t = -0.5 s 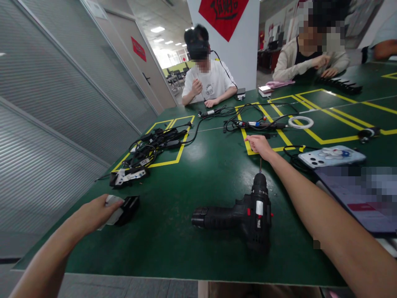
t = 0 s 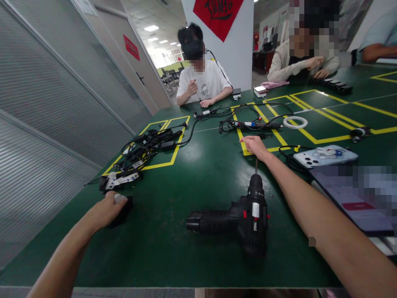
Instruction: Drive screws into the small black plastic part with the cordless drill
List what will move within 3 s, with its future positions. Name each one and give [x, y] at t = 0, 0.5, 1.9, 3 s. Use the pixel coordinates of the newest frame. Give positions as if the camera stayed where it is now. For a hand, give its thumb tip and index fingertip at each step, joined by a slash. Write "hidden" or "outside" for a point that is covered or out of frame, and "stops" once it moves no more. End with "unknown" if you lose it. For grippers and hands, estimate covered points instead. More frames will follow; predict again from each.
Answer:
right hand: [242, 140]/[240, 142] [239, 155]/[230, 151] [245, 138]/[242, 137] [246, 142]/[243, 142]

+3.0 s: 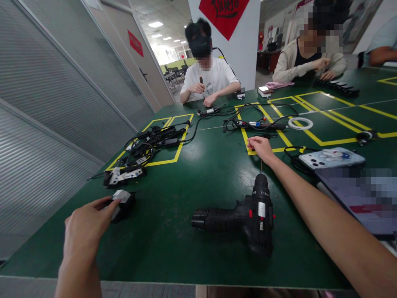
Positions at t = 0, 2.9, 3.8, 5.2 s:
small black plastic part with white label: [123, 204] [131, 205] [234, 151] [233, 152]
left hand: [122, 198]/[111, 200] [136, 200]/[122, 203] [237, 149]/[236, 144] unknown
right hand: [250, 141]/[247, 141] [249, 142]/[246, 142] [233, 153]/[232, 145] [234, 156]/[232, 147]

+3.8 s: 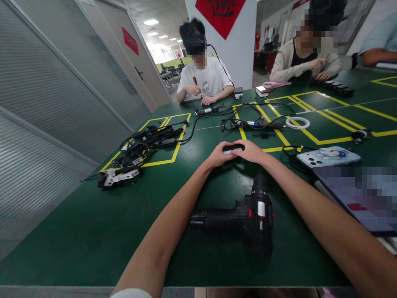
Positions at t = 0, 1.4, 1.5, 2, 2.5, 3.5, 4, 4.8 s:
black cordless drill: [248, 215] [248, 215] [250, 216] [248, 216] [218, 178] [199, 174] [199, 180] [201, 182]
right hand: [232, 152]/[231, 144] [233, 155]/[231, 146] [233, 155]/[231, 146] [230, 156]/[231, 139] [271, 111]/[262, 111] [232, 151]/[231, 142] stops

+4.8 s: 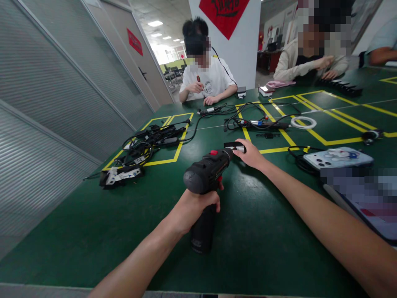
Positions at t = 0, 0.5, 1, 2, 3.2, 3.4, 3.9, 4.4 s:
black cordless drill: [205, 183] [205, 183] [207, 185] [206, 184] [209, 185] [208, 184] [203, 176] [214, 179]
left hand: [220, 199]/[224, 185] [221, 198]/[224, 184] [222, 200]/[225, 185] [225, 196]/[225, 187] [226, 196]/[226, 190] [225, 194]/[225, 187] [218, 185]/[218, 181] [226, 190]/[223, 185]

